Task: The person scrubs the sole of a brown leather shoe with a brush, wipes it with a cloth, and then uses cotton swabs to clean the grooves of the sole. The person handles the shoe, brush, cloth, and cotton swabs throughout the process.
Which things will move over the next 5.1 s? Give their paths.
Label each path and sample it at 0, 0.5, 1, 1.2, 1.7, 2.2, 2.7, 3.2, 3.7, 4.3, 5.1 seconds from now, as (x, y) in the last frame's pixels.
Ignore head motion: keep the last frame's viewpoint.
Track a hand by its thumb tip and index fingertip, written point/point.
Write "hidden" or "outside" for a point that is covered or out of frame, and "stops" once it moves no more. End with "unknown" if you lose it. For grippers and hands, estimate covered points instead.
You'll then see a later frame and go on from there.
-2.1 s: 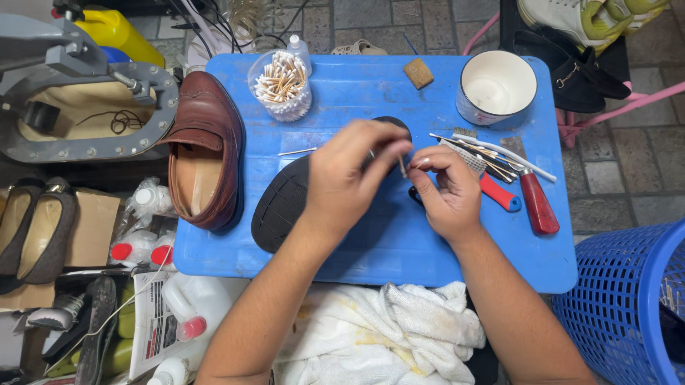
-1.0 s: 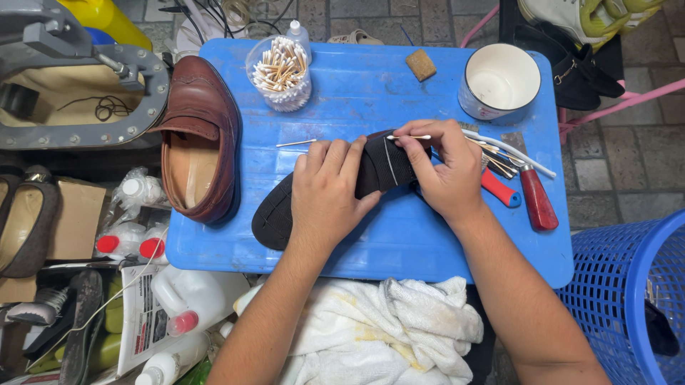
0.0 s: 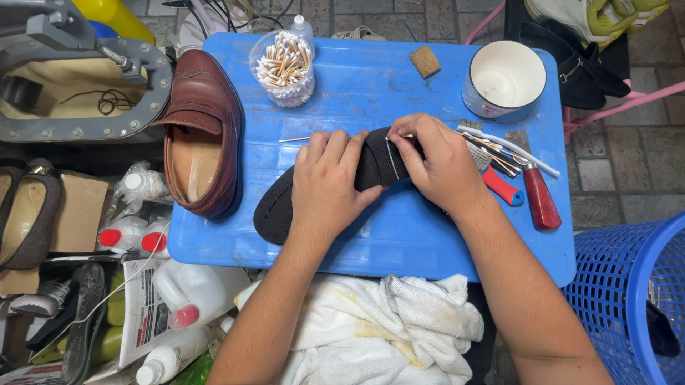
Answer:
brown leather shoe with black sole: (340, 184) (341, 183) (341, 183) (340, 183) (341, 183) (342, 182) (342, 182) (339, 181) (344, 175) (340, 175) (358, 171)
cotton swab: (400, 137) (393, 148) (394, 162) (395, 165) (401, 169) (406, 142) (403, 166) (454, 182) stops
cotton swab: hidden hidden hidden hidden hidden hidden hidden hidden hidden (413, 137) (443, 148)
left hand: (379, 193)/(364, 133) (379, 192)/(363, 135) (379, 192)/(364, 135) (379, 192)/(364, 136) (380, 192)/(364, 135) (381, 191)/(365, 133) (381, 191)/(365, 133) (384, 192)/(356, 128) (328, 139)/(348, 112) (309, 171)/(291, 137) (319, 181)/(307, 165)
right hand: (397, 140)/(403, 133) (397, 146)/(404, 141) (394, 157)/(401, 148) (392, 160)/(399, 149) (401, 175)/(402, 165) (413, 151)/(410, 136) (425, 180)/(410, 170) (509, 156)/(507, 143) (435, 163)/(434, 152) (406, 154)/(412, 144) (424, 149)/(439, 148)

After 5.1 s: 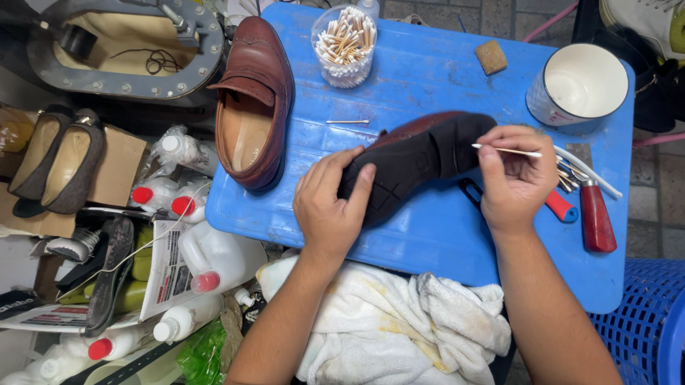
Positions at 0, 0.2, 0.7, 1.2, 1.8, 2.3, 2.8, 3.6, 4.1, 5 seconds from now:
brown leather shoe with black sole: (412, 163) (420, 156) (425, 152) (423, 153) (417, 153) (412, 154) stops
cotton swab: (506, 150) (460, 171) (414, 190) (413, 188) (450, 179) (474, 161) (432, 179) (396, 194) (416, 185) (391, 181)
left hand: (371, 168)/(360, 150) (372, 158)/(366, 143) (372, 158)/(367, 136) (373, 157)/(368, 136) (364, 167)/(353, 133) (349, 163)/(348, 139) (343, 167)/(342, 146) (327, 168)/(329, 138) (385, 191)/(348, 144) (373, 184)/(346, 144)
right hand: (484, 147)/(501, 149) (443, 167)/(455, 165) (399, 186)/(413, 189) (399, 184)/(412, 187) (435, 176)/(448, 178) (464, 156)/(469, 157) (420, 178)/(430, 175) (393, 201)/(403, 197) (410, 185)/(416, 181) (396, 190)/(402, 185)

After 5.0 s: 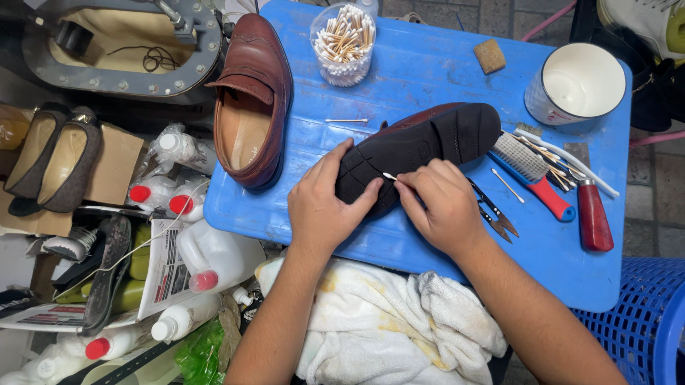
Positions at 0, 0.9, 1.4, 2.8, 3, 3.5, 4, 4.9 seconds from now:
cotton swab: (394, 179) (385, 174) (381, 170) (374, 161) (373, 160) (404, 150) (371, 153) (361, 163)
left hand: (376, 181)/(350, 141) (384, 190)/(354, 144) (386, 191)/(354, 143) (379, 190)/(361, 145) (378, 190)/(360, 145) (387, 192)/(361, 145) (386, 192)/(361, 145) (378, 187)/(359, 152)
right hand: (398, 188)/(405, 182) (387, 182)/(393, 178) (383, 179)/(389, 176) (375, 171)/(385, 172) (375, 169)/(384, 173) (397, 157)/(400, 151) (378, 164)/(380, 155) (372, 165)/(361, 152)

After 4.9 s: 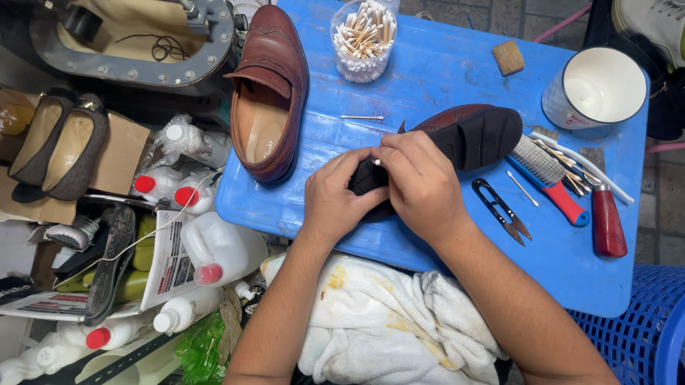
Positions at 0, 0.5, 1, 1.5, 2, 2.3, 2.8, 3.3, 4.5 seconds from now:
brown leather shoe with black sole: (431, 153) (428, 155) (430, 155) (419, 151) (416, 151) (418, 153) (421, 153) (429, 147) (439, 153)
cotton swab: (378, 161) (405, 153) (393, 156) (476, 177) (431, 215) (421, 209) (438, 207) (462, 177) (488, 159)
left hand: (390, 187)/(373, 151) (396, 187)/(372, 149) (396, 189)/(373, 147) (346, 159)/(355, 143) (335, 158)/(351, 143) (340, 163)/(358, 147) (352, 168)/(358, 143) (385, 184)/(386, 170) (413, 185)/(401, 159)
right hand: (388, 164)/(378, 151) (403, 160)/(396, 154) (385, 154)/(391, 149) (464, 179)/(464, 177) (423, 219)/(422, 224) (412, 219)/(414, 222) (428, 212)/(428, 220) (449, 183)/(443, 176) (512, 201)/(528, 179)

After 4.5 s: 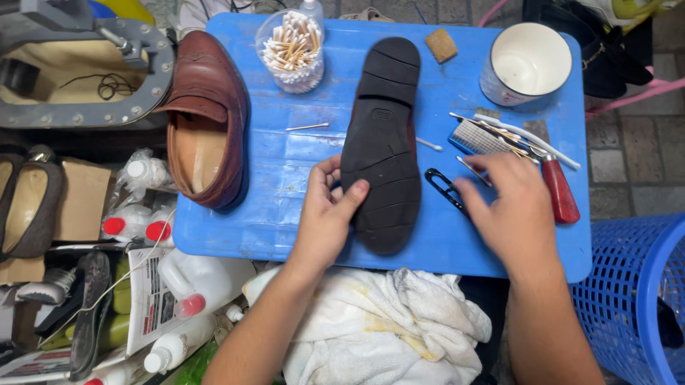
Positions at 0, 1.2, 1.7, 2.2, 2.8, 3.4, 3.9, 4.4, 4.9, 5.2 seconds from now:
brown leather shoe with black sole: (383, 145) (391, 144) (391, 143) (387, 142) (391, 143) (403, 181) (306, 204) (317, 202) (321, 197) (321, 198)
black thread snips: (447, 192) (453, 150) (451, 140) (477, 136) (473, 169) (470, 186) stops
left hand: (362, 183)/(349, 157) (392, 198)/(358, 155) (391, 199)/(357, 156) (395, 223)/(388, 192) (379, 172)/(441, 146) (408, 209)/(473, 155) (366, 221)/(357, 143) (370, 220)/(353, 145) (375, 224)/(357, 143) (376, 221)/(358, 144)
right hand: (459, 183)/(470, 159) (422, 169)/(437, 161) (423, 165)/(430, 155) (465, 150)/(457, 146) (459, 188)/(479, 164) (494, 196)/(497, 184) (511, 127)/(512, 114) (303, 48)/(277, 40) (283, 50)/(278, 42) (290, 26)/(285, 18)

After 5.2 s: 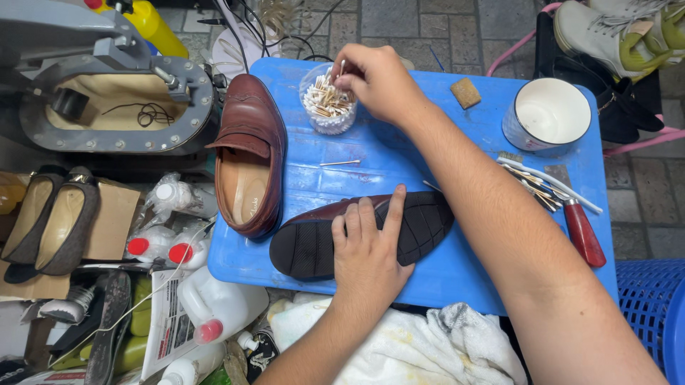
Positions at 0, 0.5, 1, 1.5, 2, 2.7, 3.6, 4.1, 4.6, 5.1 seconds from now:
brown leather shoe with black sole: (360, 234) (359, 235) (357, 233) (360, 227) (360, 230) (362, 233) (363, 239) (355, 242) (350, 242) (344, 243)
small bunch of cotton swabs: (338, 77) (356, 67) (503, 173) (501, 227) (522, 223) stops
cotton swab: hidden (377, 44) (521, 157) (486, 209) (556, 174) (552, 115) (490, 213) (487, 222) (458, 234) (451, 233)
left hand: (409, 260)/(400, 187) (408, 260)/(398, 187) (408, 250)/(399, 183) (415, 256)/(400, 181) (429, 258)/(408, 179) (429, 258)/(412, 183) (434, 238)/(427, 193) (451, 207)/(420, 193) (447, 205)/(417, 197) (442, 209)/(413, 195)
right hand: (341, 79)/(338, 73) (368, 48)/(370, 41) (514, 164)/(514, 154) (485, 207)/(483, 203) (552, 172)/(561, 171) (546, 111)/(556, 103) (508, 204)/(498, 207) (499, 219)/(505, 219) (455, 234)/(472, 235) (442, 232)/(458, 235)

